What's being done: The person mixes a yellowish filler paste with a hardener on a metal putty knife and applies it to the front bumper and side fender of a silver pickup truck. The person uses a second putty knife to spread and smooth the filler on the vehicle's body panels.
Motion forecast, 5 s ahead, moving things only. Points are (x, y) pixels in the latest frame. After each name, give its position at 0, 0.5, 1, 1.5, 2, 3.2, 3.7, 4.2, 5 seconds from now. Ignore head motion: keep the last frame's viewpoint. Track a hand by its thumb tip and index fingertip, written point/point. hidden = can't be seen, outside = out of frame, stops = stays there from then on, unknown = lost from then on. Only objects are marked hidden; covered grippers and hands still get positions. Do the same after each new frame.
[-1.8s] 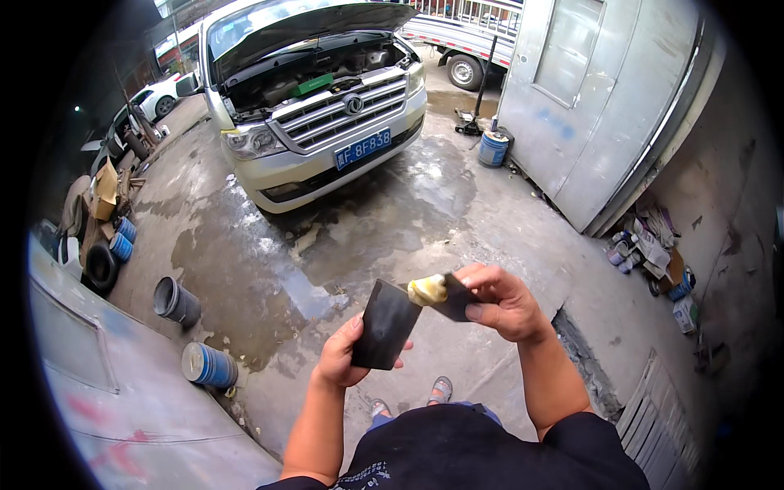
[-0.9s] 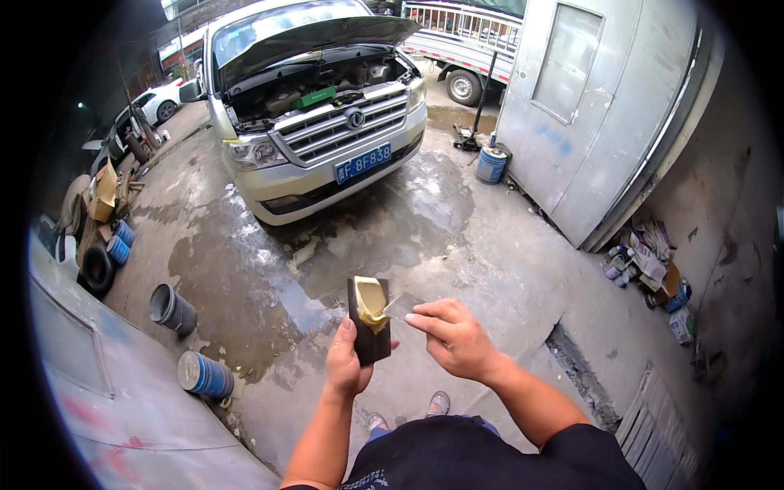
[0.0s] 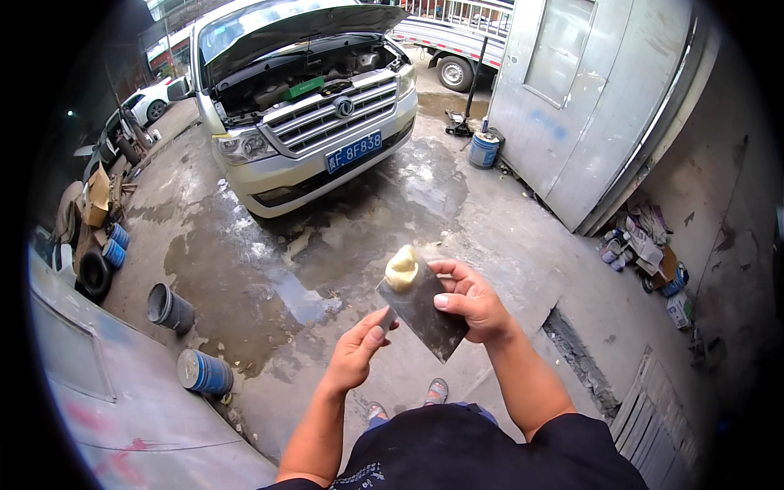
metal putty knife: (385, 322) (378, 321) (355, 313) (359, 316) (366, 317) (369, 341) (370, 303) (373, 336) (371, 311)
metal putty knife: (425, 307) (432, 270) (382, 296) (437, 286) (424, 287) (381, 293) (400, 327) (404, 298) (430, 281)
left hand: (378, 330)/(388, 310) (350, 316)/(381, 299) (332, 309)/(354, 291) (323, 314)/(365, 292) (342, 310)/(373, 299) (328, 325)/(376, 314) (360, 325)/(370, 297) (334, 322)/(382, 314) (364, 316)/(369, 297)
right hand: (440, 299)/(427, 269) (441, 283)/(420, 263) (415, 323)/(390, 308) (451, 306)/(442, 278) (441, 299)/(429, 265) (425, 307)/(395, 304) (405, 319)/(396, 294) (430, 307)/(400, 297) (436, 289)/(440, 270)

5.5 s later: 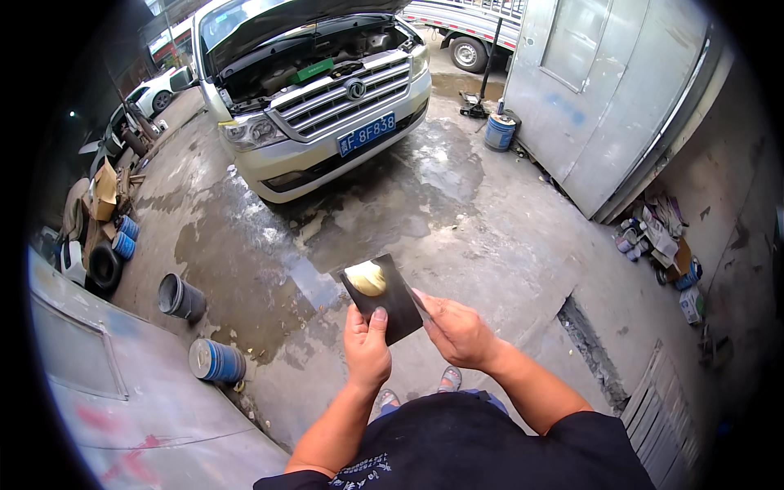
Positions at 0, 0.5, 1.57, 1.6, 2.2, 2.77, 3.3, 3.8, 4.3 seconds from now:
metal putty knife: (381, 300) (395, 306) (396, 340) (396, 344) (375, 316) (378, 362) (348, 333) (312, 373) (298, 291)
metal putty knife: (420, 306) (442, 359) (454, 311) (425, 310) (397, 310) (397, 318) (378, 353) (326, 333) (300, 277)
left hand: (380, 310)/(377, 291) (393, 312)/(394, 290) (365, 333)/(405, 320) (361, 335)/(406, 322) (359, 328)/(374, 296) (336, 343)/(387, 333) (330, 358)/(346, 317) (277, 357)/(316, 343) (286, 307)/(293, 278)
right hand: (433, 322)/(420, 295) (450, 341)/(436, 332) (465, 330)/(447, 309) (460, 341)/(435, 328) (431, 333)/(408, 312) (440, 333)/(397, 333) (381, 348)/(373, 318) (357, 344)/(325, 337) (330, 298)/(304, 283)

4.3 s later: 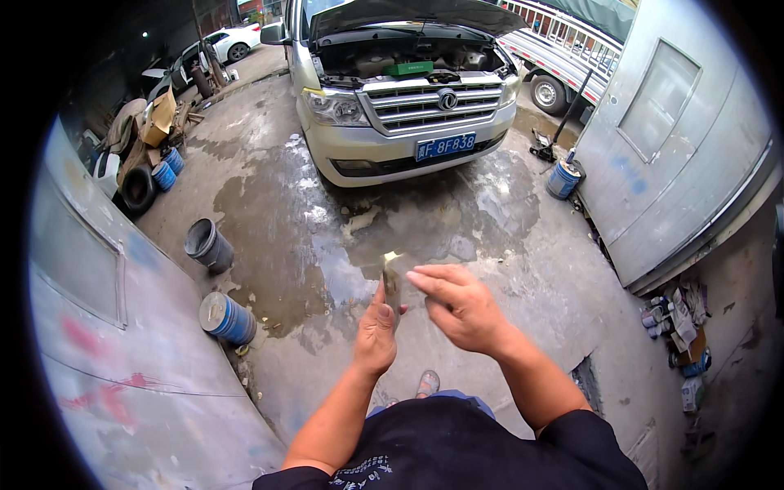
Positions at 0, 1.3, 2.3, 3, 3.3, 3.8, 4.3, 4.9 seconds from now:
metal putty knife: (392, 288) (369, 236) (324, 166) (288, 159) (288, 155) (308, 163) (303, 166) (290, 176)
metal putty knife: (408, 277) (400, 198) (346, 166) (307, 176) (324, 159) (315, 153) (308, 160) (299, 174)
left hand: (378, 302)/(385, 273) (350, 228)/(378, 224) (323, 169)/(320, 164) (285, 160)/(288, 156) (285, 157)/(288, 154) (305, 161)/(308, 160) (301, 163)/(303, 164) (289, 173)/(290, 174)
right hand: (432, 306)/(413, 285) (424, 215)/(410, 198) (354, 174)/(346, 159) (310, 168)/(308, 168) (328, 156)/(331, 156) (356, 161)/(350, 166) (360, 135)/(373, 132) (375, 135)/(391, 140)

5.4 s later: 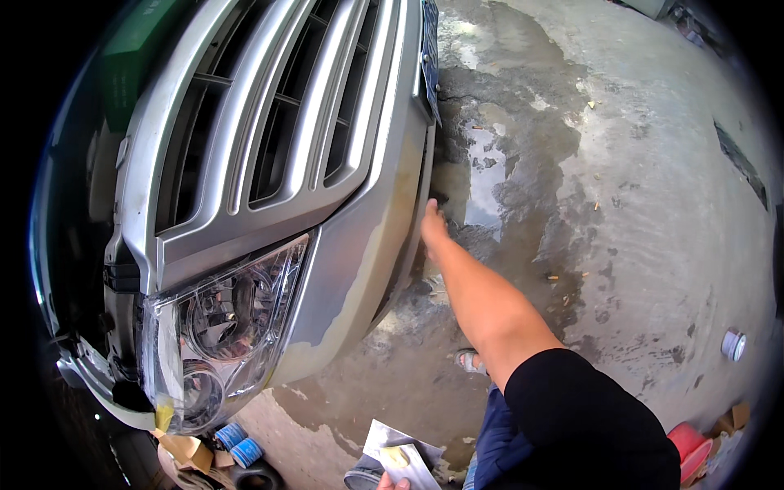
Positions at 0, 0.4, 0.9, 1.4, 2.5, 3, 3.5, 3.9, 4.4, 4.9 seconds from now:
metal putty knife: (408, 469) (413, 467) (412, 466) (408, 464) (410, 482) (410, 476) (406, 466) (408, 461) (416, 456) (426, 481)
metal putty knife: (397, 442) (399, 437) (396, 435) (396, 443) (391, 457) (392, 452) (393, 443) (397, 441) (398, 428) (391, 450)
left hand: (407, 479)/(399, 462) (410, 476)/(401, 456) (410, 476)/(401, 452) (410, 480)/(402, 462) outside/(400, 473) (407, 487)/(399, 469) (408, 482)/(401, 462) (412, 476)/(404, 462) (414, 470)/(406, 449) outside/(414, 472)
right hand: (434, 202)/(441, 211) (528, 363)/(545, 354) (399, 277)/(408, 229) (408, 166)/(422, 154) (353, 290)/(356, 242) (304, 297)/(328, 237) (341, 257)/(351, 206) (384, 176)/(403, 147) (410, 233)/(421, 226) (402, 292)/(405, 302)

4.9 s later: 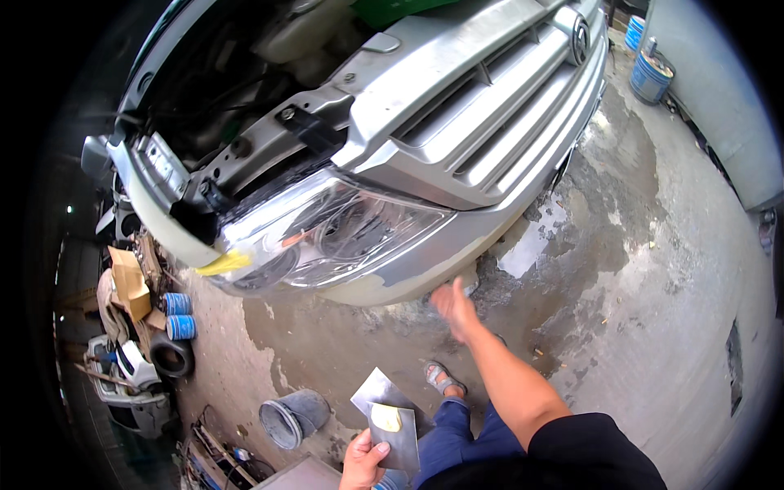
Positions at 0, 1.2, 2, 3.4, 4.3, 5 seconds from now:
metal putty knife: (394, 436) (208, 454) (174, 405) (138, 364) (138, 301) (132, 271)
metal putty knife: (382, 397) (257, 456) (154, 393) (157, 369) (131, 277) (124, 260)
left hand: (386, 445)/(387, 425) (214, 464)/(202, 447) (166, 407)/(171, 388) (136, 376)/(139, 353) (133, 306)/(140, 292) (129, 269)/(134, 261)
right hand: (453, 287)/(445, 296) (259, 459)/(251, 440) (162, 390)/(149, 397) (154, 366)/(153, 354) (135, 279)/(129, 279) (128, 265)/(121, 265)

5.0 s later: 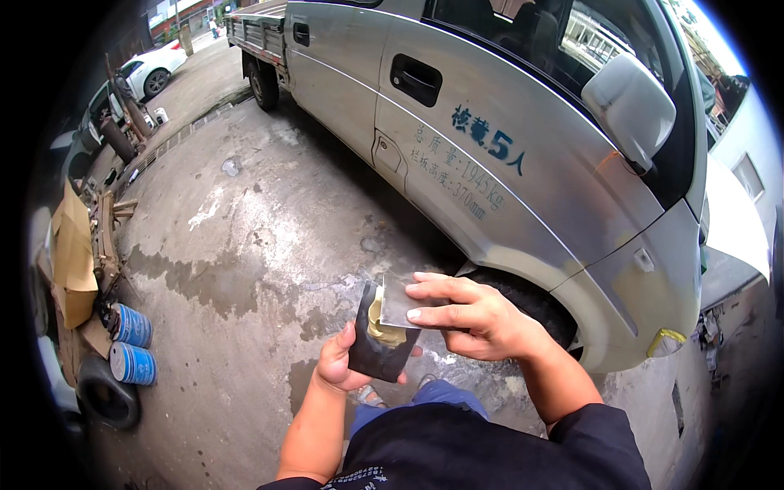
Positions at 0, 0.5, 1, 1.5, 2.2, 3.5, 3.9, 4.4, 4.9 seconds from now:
metal putty knife: (383, 334) (412, 233) (426, 231) (392, 183) (435, 214) (460, 215) (450, 207) (432, 255) (447, 256)
metal putty knife: (410, 301) (452, 289) (495, 216) (451, 223) (432, 265) (472, 237) (472, 275) (490, 291) (502, 274)
left hand: (345, 321)/(395, 307) (389, 237)/(418, 221) (407, 210)/(436, 223) (380, 176)/(406, 178) (416, 205)/(445, 214) (459, 192)/(469, 222) (447, 192)/(457, 213) (425, 252)/(439, 254) (441, 255)/(452, 255)
right hand: (456, 324)/(415, 316) (469, 287)/(463, 264) (498, 239)/(494, 210) (451, 235)/(459, 215) (438, 267)/(452, 260) (451, 244)/(466, 229) (456, 275)/(470, 274) (475, 296)/(487, 286) (490, 283)/(499, 270)

